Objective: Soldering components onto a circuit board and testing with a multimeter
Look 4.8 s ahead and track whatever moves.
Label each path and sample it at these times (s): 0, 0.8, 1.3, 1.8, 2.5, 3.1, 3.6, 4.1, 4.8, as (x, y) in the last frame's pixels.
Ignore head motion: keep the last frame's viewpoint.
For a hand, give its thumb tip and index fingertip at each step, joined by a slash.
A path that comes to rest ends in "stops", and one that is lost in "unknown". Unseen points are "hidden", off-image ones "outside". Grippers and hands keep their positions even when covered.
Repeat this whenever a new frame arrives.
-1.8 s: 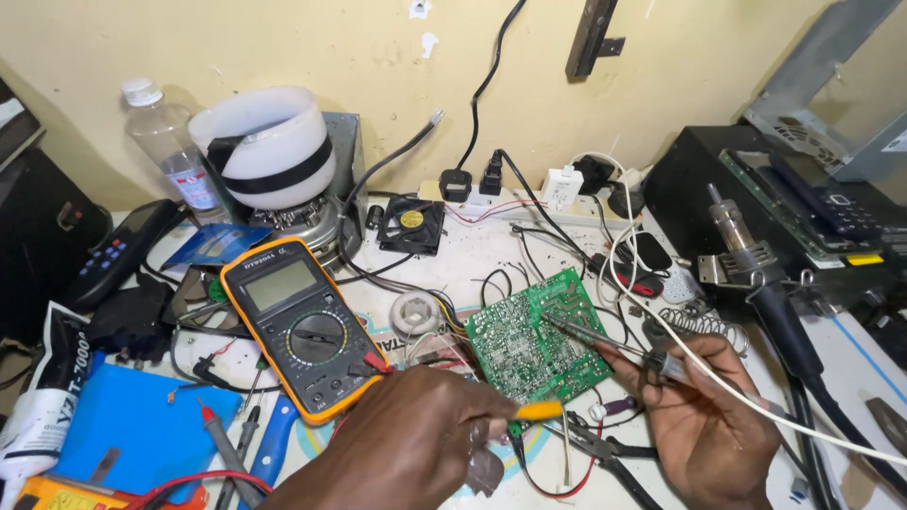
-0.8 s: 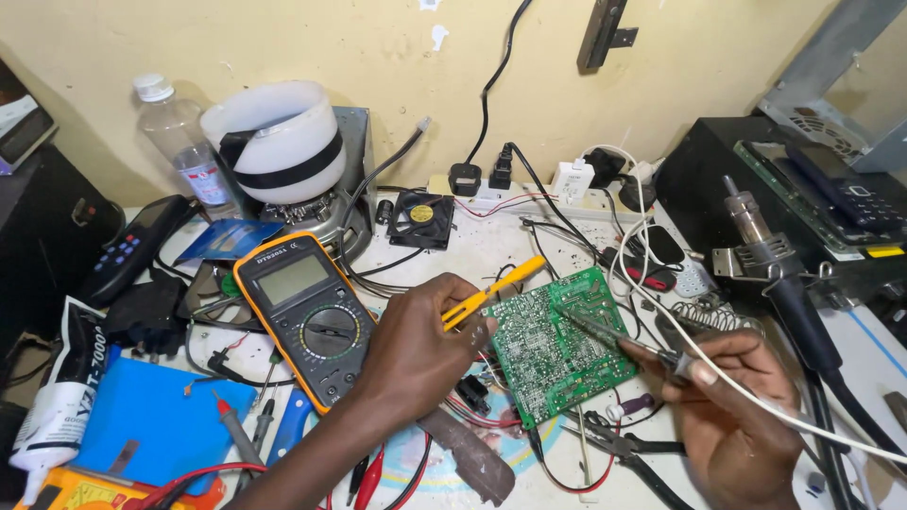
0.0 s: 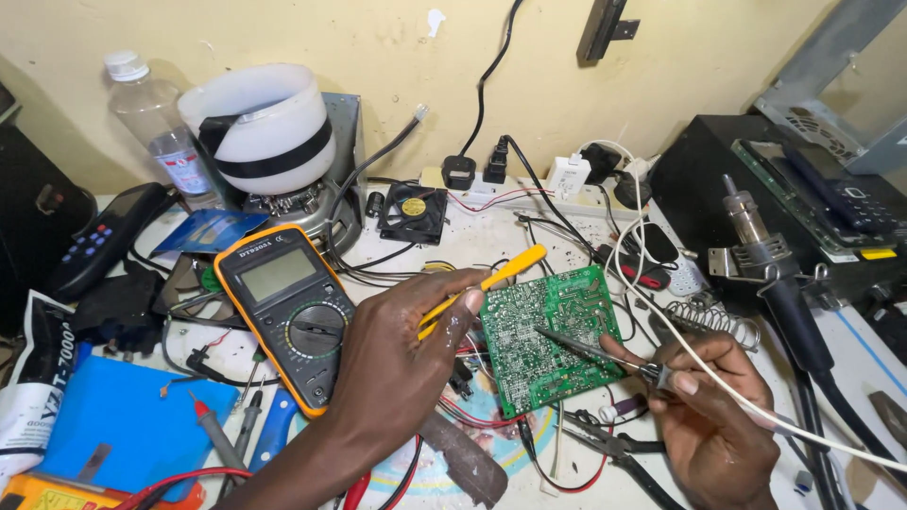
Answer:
yellow toothbrush: (480, 288) (490, 312) (502, 347) (461, 298) (477, 320) (522, 395) (469, 322) (481, 283) (476, 311)
soldering iron: (655, 374) (659, 376) (671, 352) (662, 380) (654, 380) (677, 369) (671, 372) (657, 373) (645, 374)
green circuit board: (551, 340) (556, 340) (563, 335) (557, 345) (557, 344) (563, 354) (560, 357) (549, 337) (548, 339)
left hand: (477, 293)/(490, 276) (479, 340)/(500, 312) (476, 388)/(509, 372) (452, 312)/(466, 284) (470, 333)/(487, 305) (502, 402)/(529, 399) (479, 341)/(471, 344) (468, 310)/(470, 314) (468, 319)/(483, 291)
right hand: (684, 378)/(690, 379) (685, 372)/(692, 374) (699, 363)/(696, 359) (688, 379)/(695, 380) (684, 377)/(690, 380) (706, 369)/(697, 366) (707, 379)/(701, 379) (693, 382)/(685, 378) (678, 378)/(680, 371)

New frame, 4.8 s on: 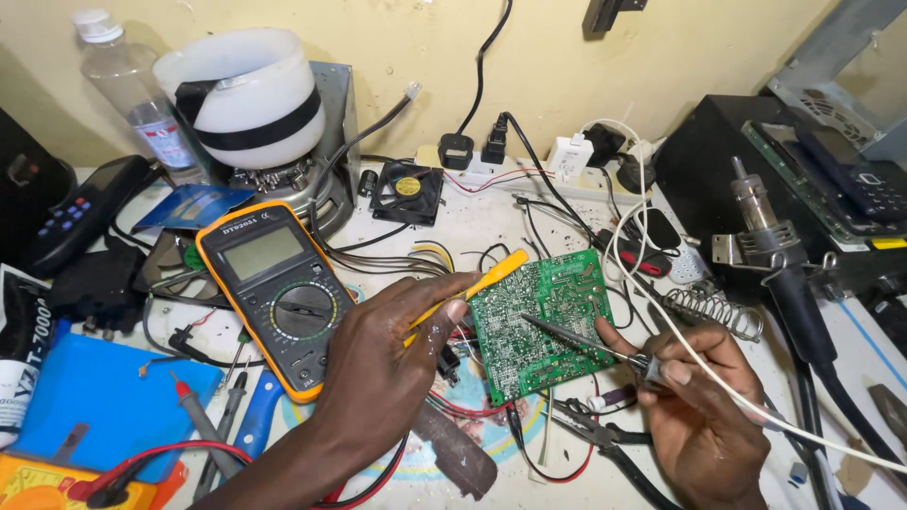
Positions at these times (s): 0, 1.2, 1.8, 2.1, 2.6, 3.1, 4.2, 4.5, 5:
yellow toothbrush: (468, 295) (526, 400) (463, 304) (459, 298) (461, 309) (460, 313) (529, 398) (493, 321) (518, 484)
soldering iron: (642, 364) (669, 346) (631, 333) (663, 360) (648, 370) (646, 373) (669, 353) (666, 346) (629, 344)
left hand: (459, 303)/(476, 274) (457, 402)/(514, 390) (463, 313)/(474, 318) (455, 312)/(472, 285) (456, 317)/(475, 294) (456, 319)/(476, 294) (469, 435)/(522, 395) (446, 411)/(516, 365) (506, 488)/(531, 483)
right hand: (676, 369)/(679, 361) (706, 349)/(693, 356) (637, 350)/(657, 327) (684, 373)/(698, 367) (666, 380)/(689, 373) (664, 378)/(678, 374) (691, 356)/(700, 365) (695, 352)/(699, 363) (630, 363)/(657, 341)

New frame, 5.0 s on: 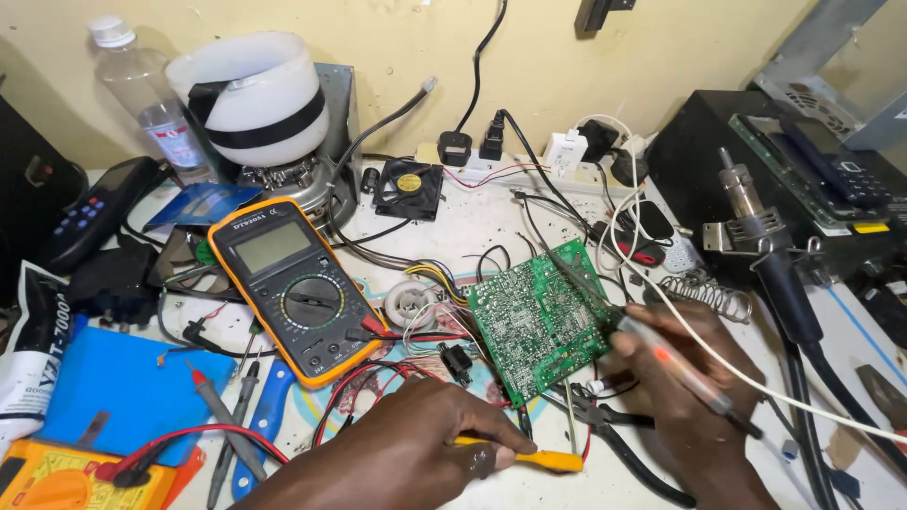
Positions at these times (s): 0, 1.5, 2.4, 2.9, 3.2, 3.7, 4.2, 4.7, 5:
yellow toothbrush: (517, 455) (453, 302) (487, 415) (442, 277) (444, 282) (455, 300) (500, 395) (514, 465) (490, 375)
soldering iron: (619, 322) (636, 345) (655, 328) (633, 349) (632, 348) (630, 348) (650, 332) (662, 316) (659, 345)
left hand: (506, 458)/(530, 454) (453, 315)/(470, 286) (475, 394)/(501, 400) (437, 294)/(452, 267) (439, 297)/(454, 273) (447, 305)/(467, 278) (470, 390)/(508, 382) (502, 465)/(526, 462) (487, 379)/(508, 382)
right hand: (621, 340)/(646, 318) (656, 346)/(661, 343) (678, 337)/(673, 330) (654, 353)/(658, 347) (649, 351)/(656, 347) (649, 351)/(654, 345) (680, 334)/(672, 332) (661, 336)/(679, 312) (683, 352)/(678, 337)

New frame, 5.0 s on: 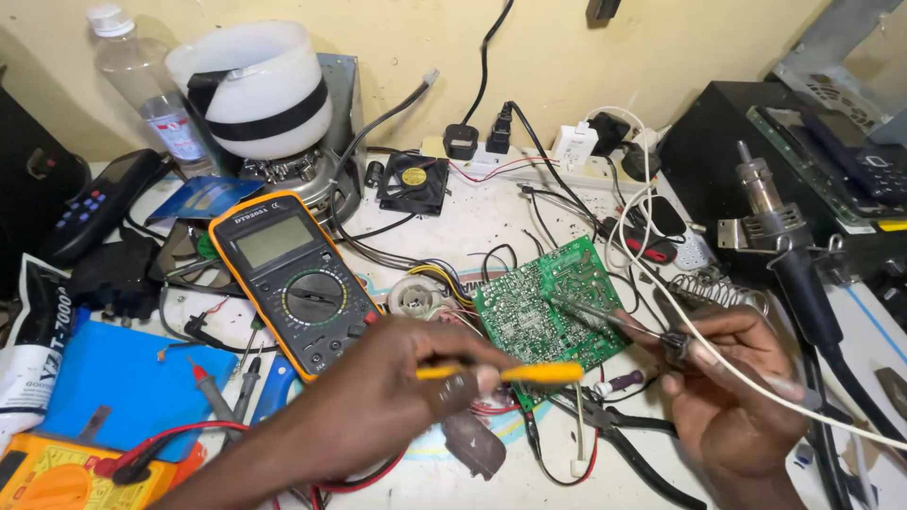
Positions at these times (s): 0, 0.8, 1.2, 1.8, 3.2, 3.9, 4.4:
yellow toothbrush: (500, 374) (450, 273) (453, 286) (527, 445) (517, 401) (537, 488) (483, 342)
soldering iron: (675, 344) (649, 352) (648, 350) (671, 335) (667, 333) (712, 331) (663, 338)
left hand: (497, 378)/(519, 381) (442, 285)/(458, 271) (449, 292)/(467, 283) (493, 437)/(531, 448) (487, 396)/(518, 374) (524, 486)/(550, 477) (488, 355)/(509, 348)
right hand: (701, 352)/(694, 336) (674, 348)/(692, 346) (671, 346)/(691, 344) (694, 339)/(686, 336) (701, 337)/(682, 333) (704, 328)/(714, 308) (688, 342)/(684, 329)

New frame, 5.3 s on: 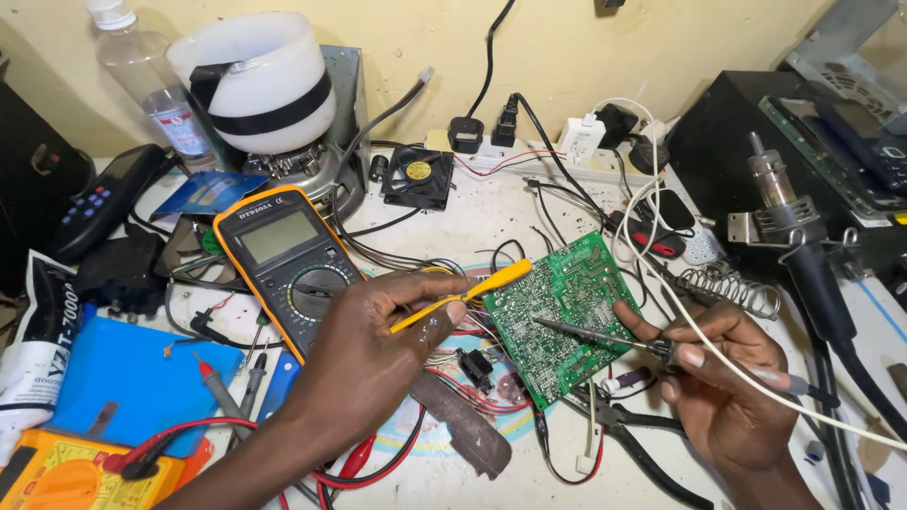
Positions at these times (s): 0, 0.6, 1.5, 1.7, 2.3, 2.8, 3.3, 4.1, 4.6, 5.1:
yellow toothbrush: (465, 296) (539, 425) (471, 290) (470, 291) (476, 299) (520, 370) (521, 363) (489, 230) (459, 232) (473, 245)
soldering iron: (662, 350) (683, 336) (695, 338) (673, 352) (666, 351) (690, 332) (696, 324) (671, 330) (657, 348) (654, 345)
left hand: (464, 307)/(479, 284) (493, 429)/(540, 398) (468, 301)/(486, 283) (466, 303)/(483, 282) (473, 310)/(489, 291) (479, 398)/(505, 379) (517, 375)/(530, 387) (486, 263)/(486, 265) (460, 246)/(475, 254) (460, 253)/(478, 263)
right hand: (685, 352)/(690, 346) (722, 345)/(702, 329) (728, 342)/(710, 327) (701, 354)/(697, 347) (693, 352)/(695, 351) (728, 345)/(712, 345) (717, 331)/(721, 314) (692, 334)/(697, 333) (679, 353)/(686, 350) (677, 348)/(686, 349)

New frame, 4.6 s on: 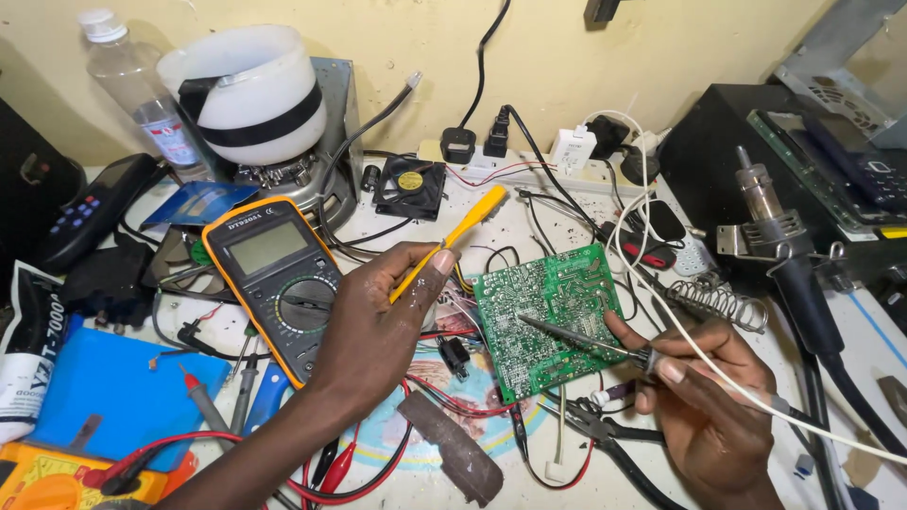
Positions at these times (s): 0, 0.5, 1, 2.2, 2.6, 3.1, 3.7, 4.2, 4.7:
yellow toothbrush: (446, 244) (460, 257) (469, 291) (459, 334) (456, 326) (460, 333) (478, 338) (502, 358) (461, 405)
soldering iron: (645, 360) (643, 357) (643, 358) (663, 363) (657, 364) (653, 367) (669, 354) (668, 339) (667, 345)
left hand: (447, 258)/(463, 266) (447, 265)/(466, 275) (455, 305)/(476, 275) (454, 346)/(471, 335) (448, 339)/(461, 338) (451, 345)/(470, 322) (451, 375)/(488, 340) (501, 406)/(535, 395) (448, 400)/(450, 410)
right hand: (667, 365)/(674, 362) (665, 360)/(674, 362) (669, 359)/(689, 365) (688, 359)/(701, 363) (690, 362)/(697, 367) (678, 374)/(694, 370) (697, 360)/(695, 358) (702, 351)/(690, 350) (693, 345)/(688, 348)

